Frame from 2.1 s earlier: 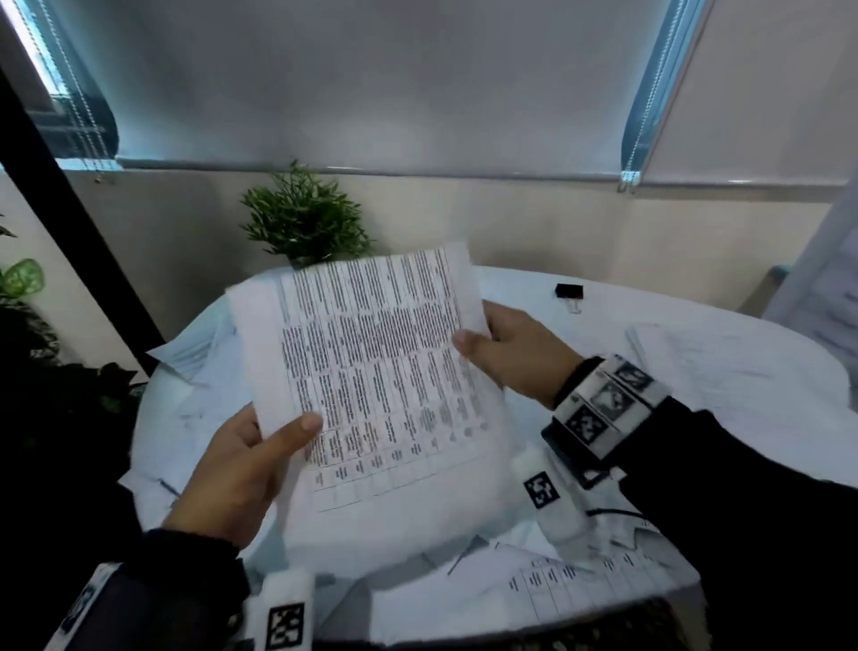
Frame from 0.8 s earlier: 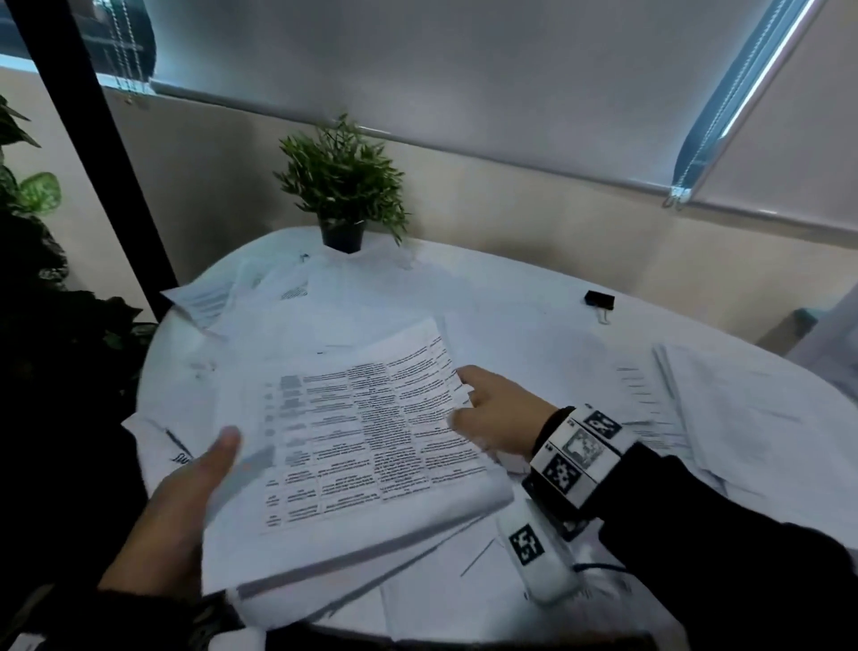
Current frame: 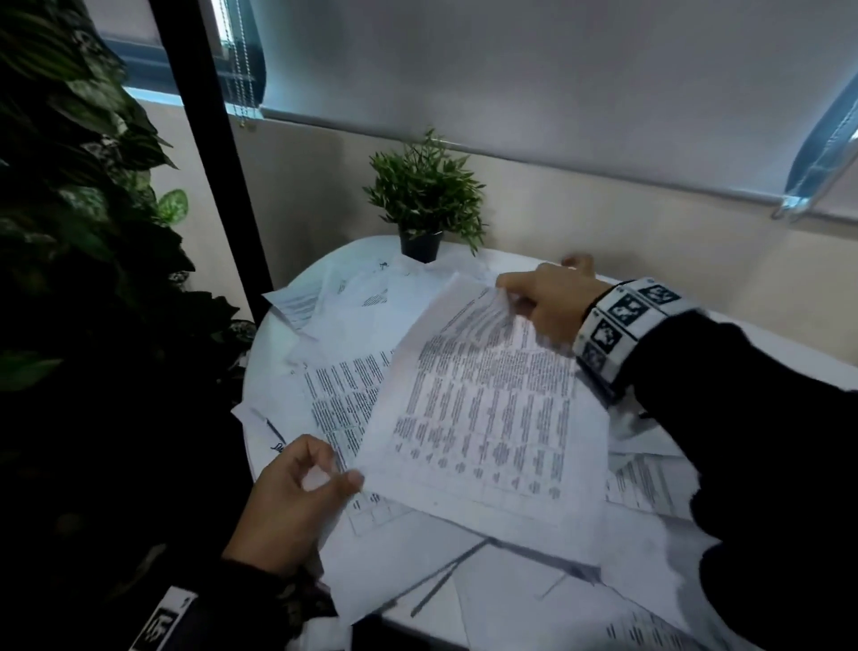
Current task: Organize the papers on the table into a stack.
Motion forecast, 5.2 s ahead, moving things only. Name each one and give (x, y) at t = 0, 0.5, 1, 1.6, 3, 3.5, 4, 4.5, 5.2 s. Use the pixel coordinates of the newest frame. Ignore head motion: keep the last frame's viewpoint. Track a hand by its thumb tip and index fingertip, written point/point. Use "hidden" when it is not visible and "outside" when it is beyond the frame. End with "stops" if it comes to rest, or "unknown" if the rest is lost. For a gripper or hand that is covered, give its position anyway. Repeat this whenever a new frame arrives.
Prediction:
stack of printed papers: (369, 470) (426, 473) (423, 475) (334, 543) (382, 441) (469, 387) (438, 402) (416, 499) (401, 502)
printed table sheet: (483, 416) (424, 464) (420, 463) hidden hidden hidden hidden hidden hidden
printed table sheet: hidden (576, 396) (599, 377) (439, 475) hidden hidden hidden hidden hidden
printed table sheet: hidden hidden hidden hidden (604, 436) (604, 436) (604, 436) (691, 404) (400, 493)
left hand: (377, 474)/(335, 476) (356, 476)/(320, 446) (363, 474)/(367, 439) (293, 420)/(352, 429) (348, 453)/(352, 440) (381, 388)/(307, 313) (367, 416)/(355, 376) (335, 507)/(356, 476) (333, 496)/(331, 473)
right hand: (550, 303)/(520, 313) (511, 339)/(480, 298) (611, 439)/(586, 408) (468, 358)/(473, 348) (329, 476)/(334, 492) (544, 389)/(541, 360) (633, 430)/(679, 407) (779, 413)/(749, 386) (499, 367)/(520, 355)

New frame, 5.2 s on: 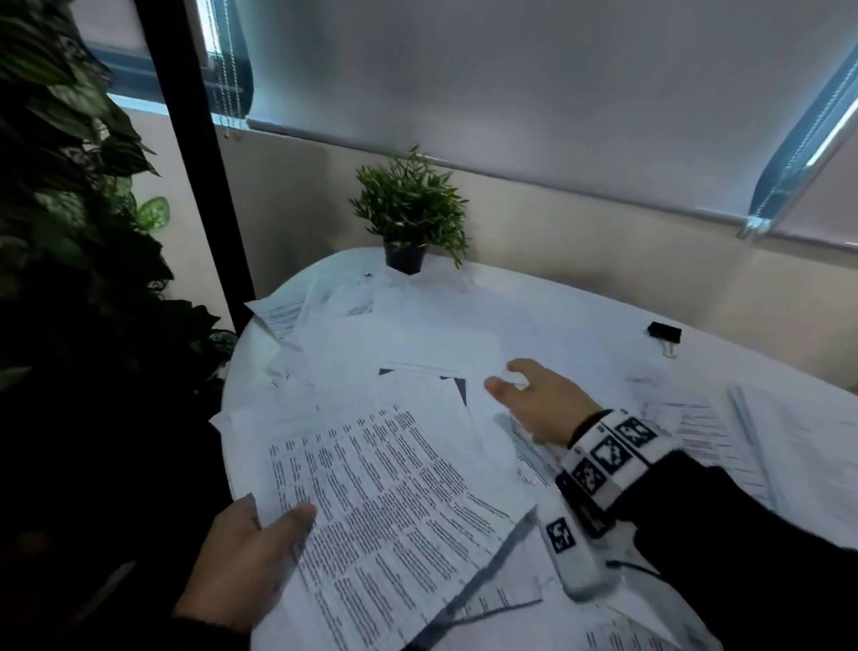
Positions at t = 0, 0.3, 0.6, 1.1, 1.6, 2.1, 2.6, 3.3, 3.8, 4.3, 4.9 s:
stack of printed papers: (382, 510) (367, 516) (380, 517) (394, 541) (387, 488) (513, 422) outside outside stops
printed table sheet: (382, 503) (376, 508) (390, 509) (398, 538) hidden hidden hidden hidden hidden hidden hidden
sheet with two dark rectangles: (422, 365) (422, 365) (449, 385) (461, 359) (394, 495) (512, 433) outside outside stops
sheet with a short printed list: hidden hidden hidden hidden hidden hidden (503, 412) (503, 412) (503, 412) (486, 429) (495, 453)
left hand: (313, 507)/(312, 483) (315, 509)/(317, 493) (316, 508)/(315, 482) (318, 465)/(241, 425) (321, 474)/(239, 397) (428, 407)/(419, 384) (416, 398)/(423, 400) (467, 386)/(462, 378) (383, 409)/(297, 393) (362, 411)/(315, 401) (351, 404)/(313, 396)
right hand: (481, 376)/(502, 364) (454, 396)/(482, 385) (518, 365)/(524, 363) (552, 318)/(546, 314) (483, 432)/(489, 400) (567, 471)/(581, 415) outside (792, 465)/(779, 462) (537, 520)/(526, 481) (529, 528)/(521, 466) (530, 529)/(523, 467)

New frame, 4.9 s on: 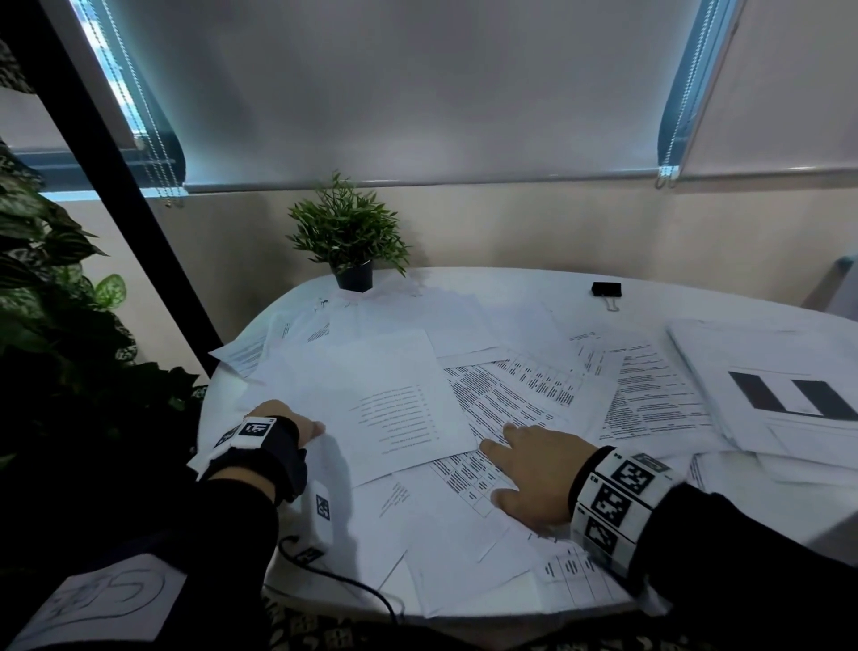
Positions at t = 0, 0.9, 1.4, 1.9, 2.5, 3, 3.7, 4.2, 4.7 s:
sheet with a short printed list: (375, 409) (594, 453) (606, 446) (605, 451) (633, 483) hidden hidden hidden hidden
printed table sheet: (416, 322) (416, 322) (442, 318) (440, 313) (560, 392) (605, 471) (620, 469) (663, 428) (682, 228)
printed table sheet with handwritten mark: hidden hidden hidden hidden hidden (436, 327) (422, 326) (501, 266) (624, 409)
printed table sheet: (496, 416) (496, 416) (496, 416) (496, 416) (496, 416) (496, 416) (496, 416) (496, 416) (469, 423)
left hand: (319, 420)/(284, 421) (419, 383)/(424, 333) (425, 376)/(419, 368) (403, 329)/(418, 323) (502, 288)/(520, 304) (519, 355)/(519, 352) (443, 366)/(435, 360) (476, 225)/(500, 227) (594, 256)/(607, 262)
right hand: (490, 489)/(480, 437) (648, 479)/(677, 414) (637, 473)/(633, 446) (636, 470)/(632, 444) (647, 473)/(627, 453) (647, 475)/(627, 457) (655, 482)/(632, 442) (722, 445)/(684, 421) (744, 349)/(684, 341)

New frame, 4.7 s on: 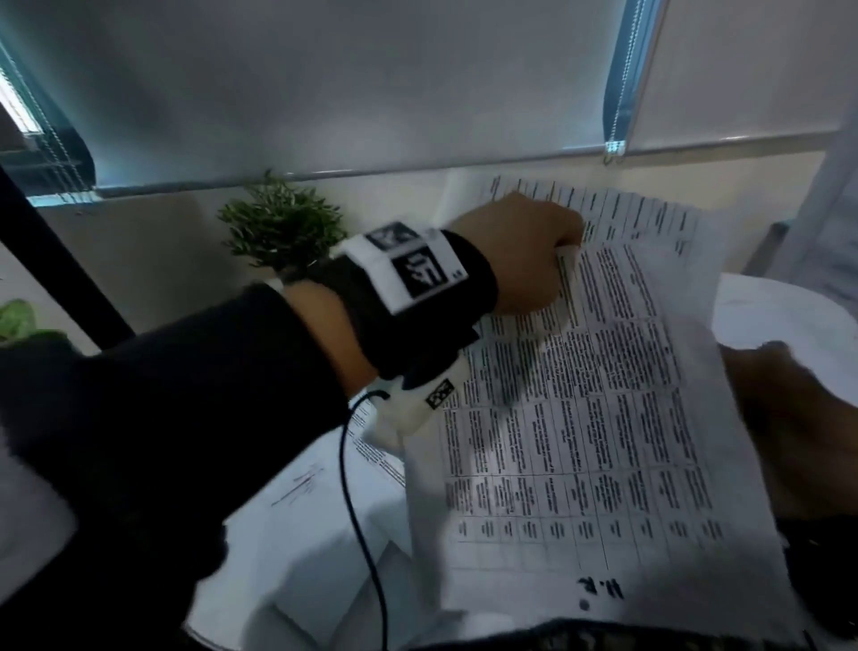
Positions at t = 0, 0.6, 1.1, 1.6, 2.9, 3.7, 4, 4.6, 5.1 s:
printed table sheet with handwritten mark: (583, 423) (623, 499) (663, 491) hidden hidden hidden hidden hidden hidden
printed table sheet: (416, 435) (421, 429) (408, 334) (546, 507) (552, 502) (592, 507) (579, 513) hidden hidden
printed table sheet: hidden hidden hidden (332, 347) (337, 357) (436, 415) (427, 399) (515, 480) (526, 497)
left hand: (542, 251)/(556, 257) (374, 440)/(317, 395) (308, 269)/(315, 269) (504, 394)/(512, 374) (340, 395)/(325, 407) (351, 391)/(364, 394) (350, 342)/(350, 351) (491, 334)/(508, 333) (482, 354)/(493, 363)
right hand: (701, 343)/(641, 334) (708, 521)/(716, 497) (756, 499)/(718, 461) (646, 449)/(602, 468) (609, 499)/(595, 481) (608, 500)/(591, 473) (599, 491)/(635, 411) (647, 440)/(617, 451) (649, 452)/(612, 434)

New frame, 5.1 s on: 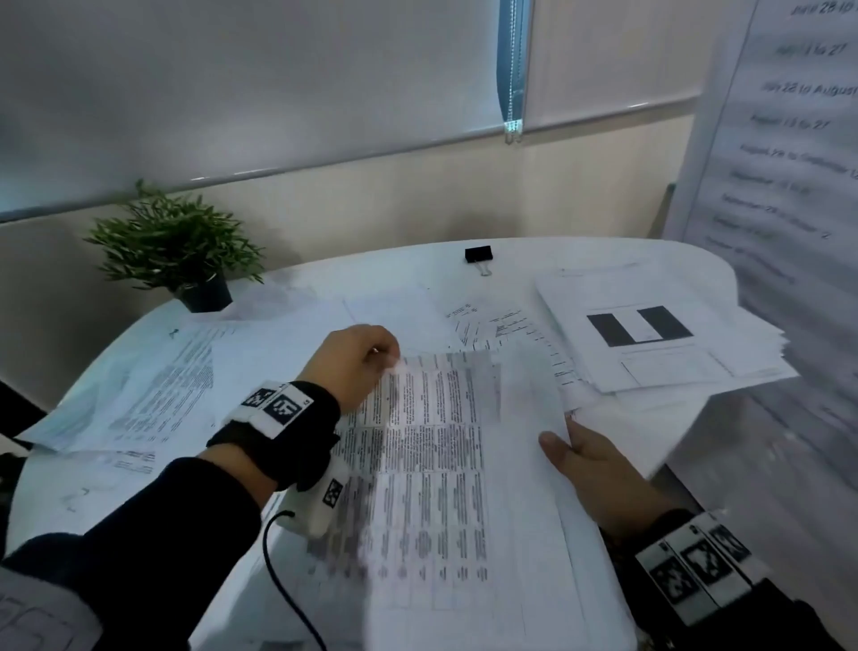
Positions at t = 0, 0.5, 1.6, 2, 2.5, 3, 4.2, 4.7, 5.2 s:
printed table sheet: (436, 490) (379, 488) (458, 430) (457, 509) (499, 493) (481, 296) (608, 317) stops
sheet with a printed form: (288, 352) (288, 352) (288, 352) (288, 352) (288, 352) (288, 352) (288, 352) (242, 359) (173, 372)
left hand: (388, 352)/(397, 359) (373, 353)/(384, 348) (604, 485)/(520, 428) (486, 403)/(471, 426) (523, 359)/(526, 408) (400, 303)/(375, 272) (281, 390)/(263, 361) (303, 406)/(295, 400) (216, 234)/(227, 243)
right hand: (538, 426)/(516, 411) (530, 423)/(517, 417) (553, 408)/(528, 391) (559, 435)/(530, 407) (518, 439)/(509, 399) (564, 325)/(601, 225) (712, 336)/(735, 305) (641, 357)/(638, 346) (398, 364)/(372, 294)

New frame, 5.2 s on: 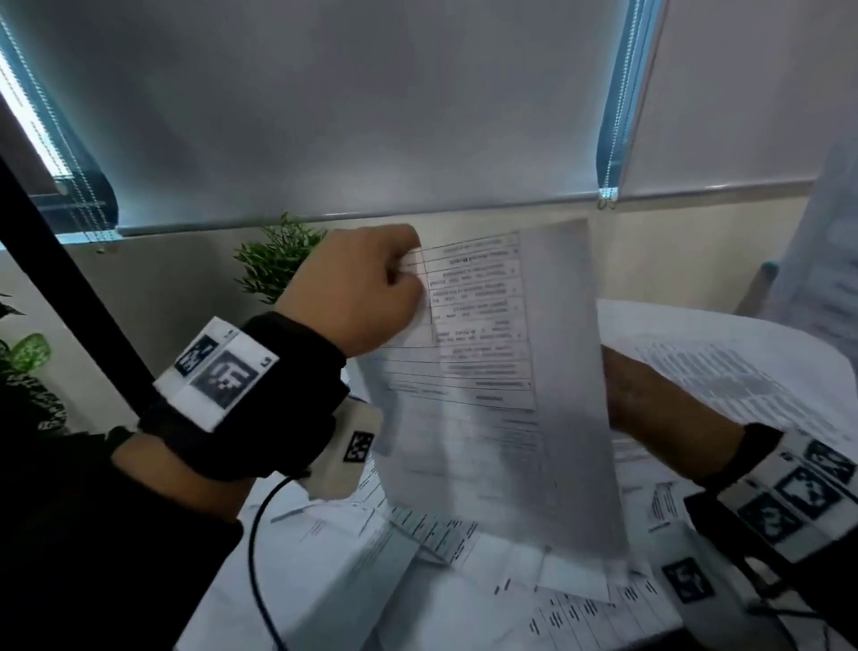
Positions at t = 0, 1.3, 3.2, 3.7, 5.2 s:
sheet with a printed form: (496, 389) (721, 404) (729, 403) stops
printed table sheet: hidden (462, 441) (397, 409) (493, 441) hidden
printed table sheet: (298, 392) (298, 392) (298, 392) (298, 392) (575, 507)
left hand: (404, 273)/(405, 281) (421, 420)/(407, 412) (388, 489)/(399, 442) (506, 535)/(512, 518) (431, 464)/(426, 415)
right hand: (563, 408)/(522, 341) (778, 443)/(773, 419) (750, 413)/(742, 413) (507, 433)/(537, 407) (636, 527)/(659, 483)

